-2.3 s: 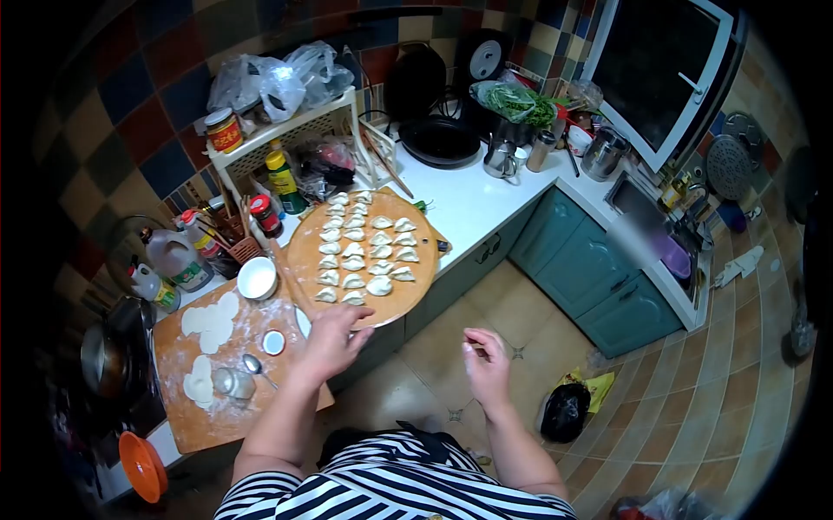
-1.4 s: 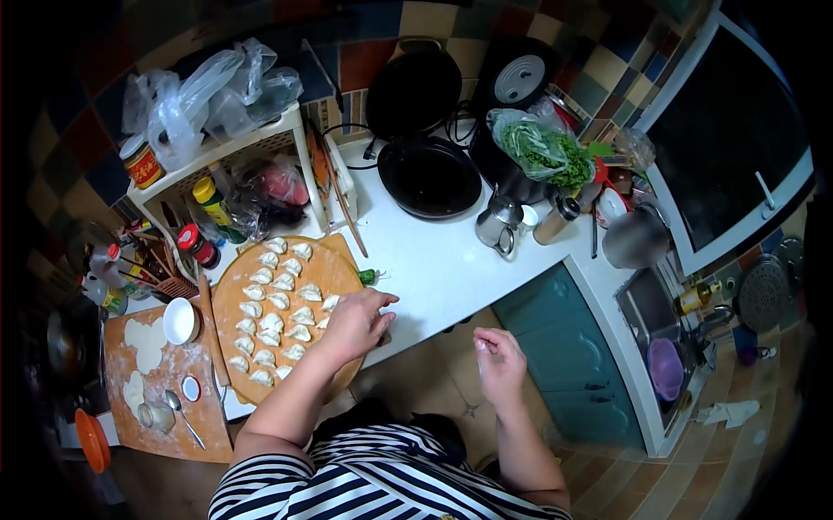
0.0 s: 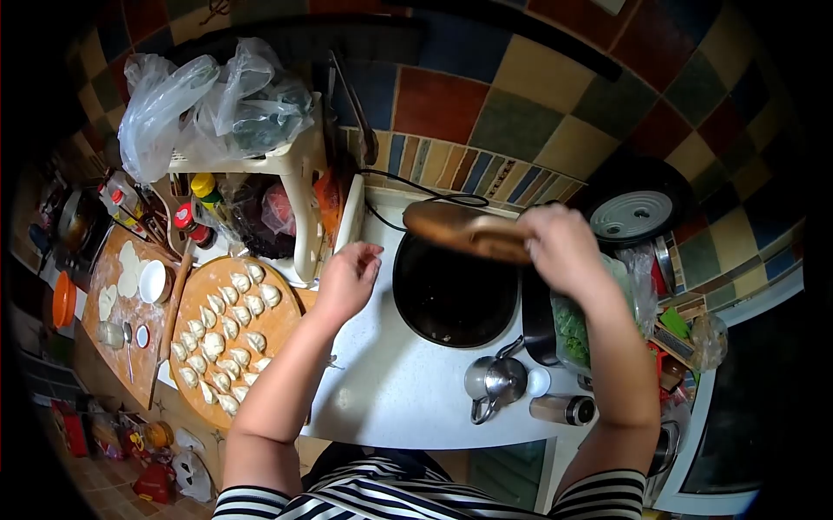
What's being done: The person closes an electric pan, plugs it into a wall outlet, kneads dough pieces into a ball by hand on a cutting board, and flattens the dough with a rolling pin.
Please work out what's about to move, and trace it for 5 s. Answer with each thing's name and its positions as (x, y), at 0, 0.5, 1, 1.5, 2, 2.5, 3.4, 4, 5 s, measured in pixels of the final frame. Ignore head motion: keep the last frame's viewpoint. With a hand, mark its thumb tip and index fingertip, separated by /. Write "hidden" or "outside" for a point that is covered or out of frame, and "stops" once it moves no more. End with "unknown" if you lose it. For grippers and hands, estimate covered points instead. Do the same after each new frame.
bronze electric pan lid: (466, 230) (458, 277) stops
black power plug with cord: hidden hidden hidden (410, 196) (442, 189) (598, 7) outside outside outside
left hand: (379, 263)/(378, 253) (418, 215)/(417, 206) (433, 210)/(436, 206) (450, 248)/(462, 233) (452, 280)/(476, 258) (402, 279)/(433, 256) (354, 277)/(369, 257) (352, 276)/(367, 257) (350, 345)/(355, 325)
right hand: (537, 243)/(528, 229) (472, 359)/(469, 354) (466, 354)/(466, 347) (480, 242)/(483, 226) (440, 204)/(458, 176) (581, 9)/(601, 15) outside outside (445, 38)/(460, 2)

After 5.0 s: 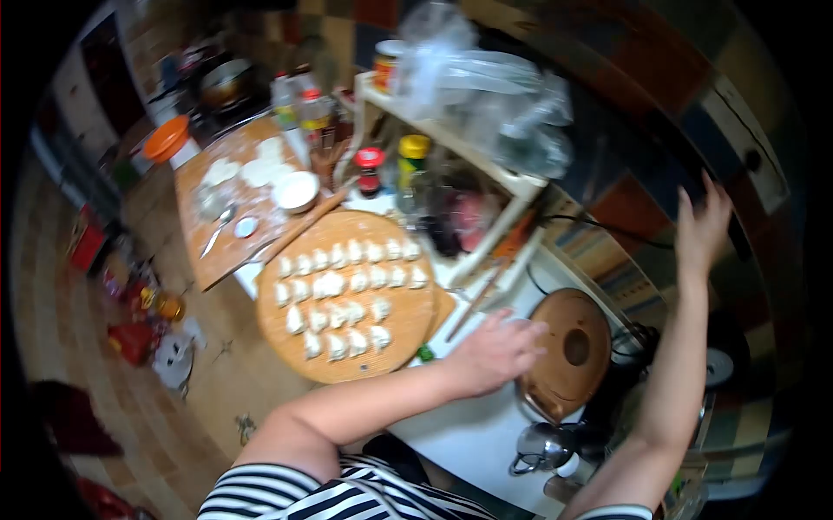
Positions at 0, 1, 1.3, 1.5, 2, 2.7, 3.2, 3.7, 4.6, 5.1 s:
small glass jar: (210, 203) (210, 203) (210, 203) (210, 201) (213, 185) (255, 119) stops
red-rimmed white jar lid: (246, 226) (246, 226) (243, 226) (245, 230) (240, 226) (228, 155) (234, 142) stops
metal spoon: (219, 227) (219, 227) (219, 227) (219, 227) (219, 227) (219, 227) (219, 227) (234, 228) (262, 223) (262, 223)
white dough: (254, 169) (254, 169) (254, 169) (254, 169) (254, 169) (254, 169) (254, 169) (245, 172) (257, 175) (249, 193)
left hand: (520, 362)/(538, 349) (160, 283)/(162, 273) (177, 247)/(177, 225) (205, 224)/(201, 194) (215, 196)/(214, 173) (250, 130)/(249, 113) (208, 165)/(216, 152) (216, 173)/(226, 157) (252, 160)/(256, 154) (236, 178)/(241, 176)
right hand: (686, 190)/(704, 171) (216, 253)/(220, 233) (225, 238)/(230, 215) (231, 237)/(237, 211) (232, 231)/(238, 208) (217, 159)/(231, 141) (223, 144)/(232, 134) (226, 224)/(229, 225) (237, 181)/(239, 175) (233, 182)/(252, 185)

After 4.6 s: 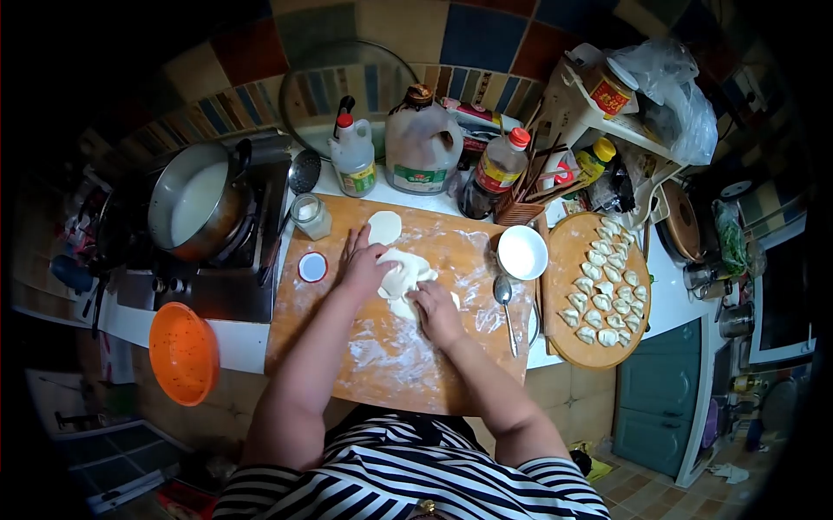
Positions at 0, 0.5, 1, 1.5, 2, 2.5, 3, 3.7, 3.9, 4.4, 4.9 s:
white dough: (405, 276) (434, 301) (426, 333) (409, 348) (420, 342) (387, 316) (392, 335) (405, 335) (393, 325) (417, 330) (401, 295)
left hand: (390, 266)/(384, 254) (429, 304)/(433, 296) (420, 352)/(421, 342) (405, 351)/(396, 331) (403, 344)/(409, 338) (381, 322)/(370, 300) (383, 333)/(381, 319) (401, 337)/(397, 323) (391, 332)/(382, 311) (413, 336)/(414, 321) (407, 310)/(399, 288)
right hand: (416, 304)/(412, 296) (443, 312)/(449, 291) (425, 290)/(426, 290) (408, 307)/(411, 301) (432, 308)/(422, 324) (385, 278)/(395, 280) (384, 317)/(387, 312) (395, 313)/(402, 313) (385, 296)/(395, 299) (428, 285)/(432, 308) (402, 263)/(414, 275)

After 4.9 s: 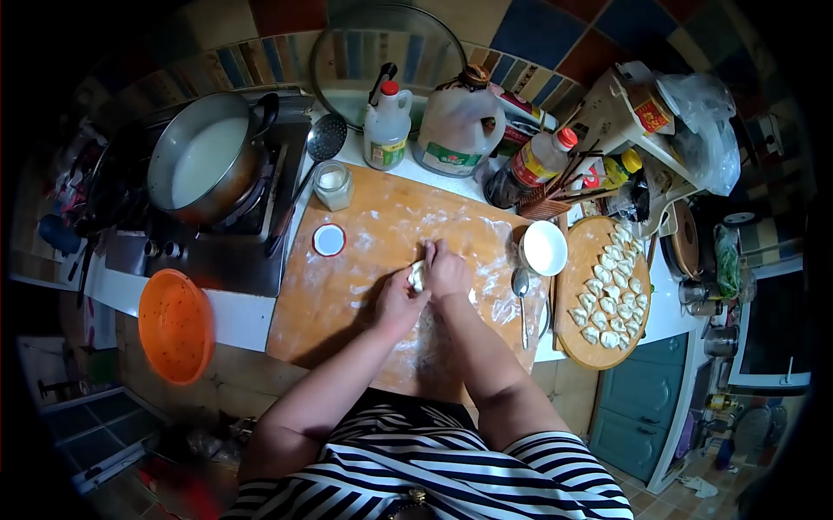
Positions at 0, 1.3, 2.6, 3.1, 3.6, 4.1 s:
metal spoon: (522, 303) (522, 303) (522, 303) (522, 303) (510, 289) (440, 237)
white dough: (418, 277) (423, 317) (401, 303) (427, 307) stops
left hand: (428, 294)/(421, 271) (411, 318)/(411, 301) (401, 306)/(398, 283) (418, 315)/(410, 287) (424, 318)/(415, 296) (424, 321)/(411, 299)
right hand: (427, 246)/(437, 258) (444, 266)/(420, 292) (409, 283)/(412, 275) (482, 293)/(483, 293) (512, 302)/(516, 299) (458, 252)/(463, 238)

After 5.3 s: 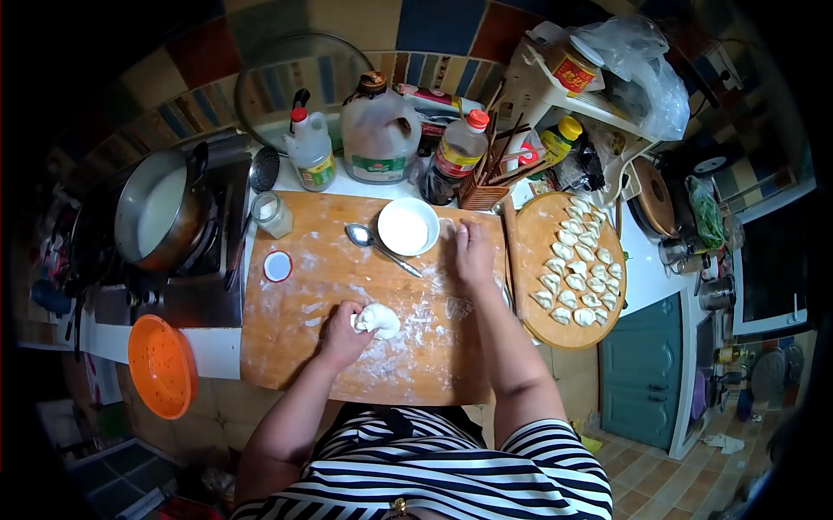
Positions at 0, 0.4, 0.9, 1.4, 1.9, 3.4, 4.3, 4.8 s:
white dough: (376, 320) (376, 321) (374, 322) (307, 332) (313, 343) (361, 320) (384, 308) (368, 337)
left hand: (375, 330)/(359, 312) (375, 330)/(359, 311) (372, 330)/(357, 315) (307, 340)/(286, 328) (313, 347)/(294, 335) (362, 330)/(352, 308) (383, 315)/(370, 296) (373, 340)/(368, 324)
right hand: (460, 227)/(462, 221) (448, 282)/(440, 255) (424, 320)/(421, 287) (365, 332)/(373, 298) (370, 322)/(388, 287) (366, 290)/(370, 286) (385, 273)/(394, 278) (369, 320)/(376, 320)

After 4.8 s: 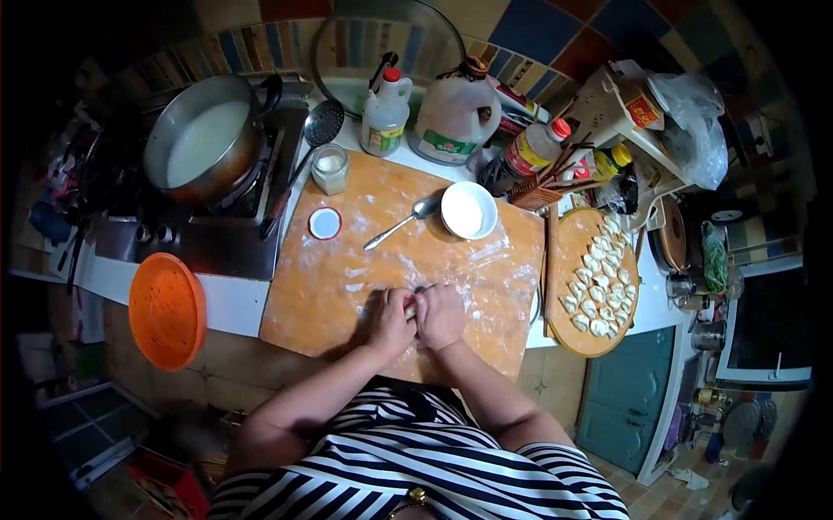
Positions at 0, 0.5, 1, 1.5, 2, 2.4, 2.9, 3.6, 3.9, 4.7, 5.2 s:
white dough: (413, 311) (423, 296) (407, 298) (433, 321) (410, 294) (414, 321) (421, 293) (417, 294) (439, 326) (439, 324) (423, 296)
left hand: (416, 314)/(414, 298) (413, 291)/(416, 276) (406, 305)/(399, 283) (430, 323)/(435, 309) (408, 290)/(404, 277) (418, 325)/(413, 305) (409, 290)/(411, 271) (418, 297)/(414, 281) (432, 327)/(436, 316) (431, 327)/(439, 308) (421, 297)/(414, 282)
right hand: (420, 294)/(424, 295) (447, 255)/(434, 273) (405, 271)/(414, 271) (444, 289)/(439, 301) (418, 261)/(424, 266) (419, 297)/(424, 298) (435, 252)/(435, 263) (420, 255)/(427, 262) (448, 276)/(444, 296) (454, 272)/(447, 290) (428, 258)/(437, 267)

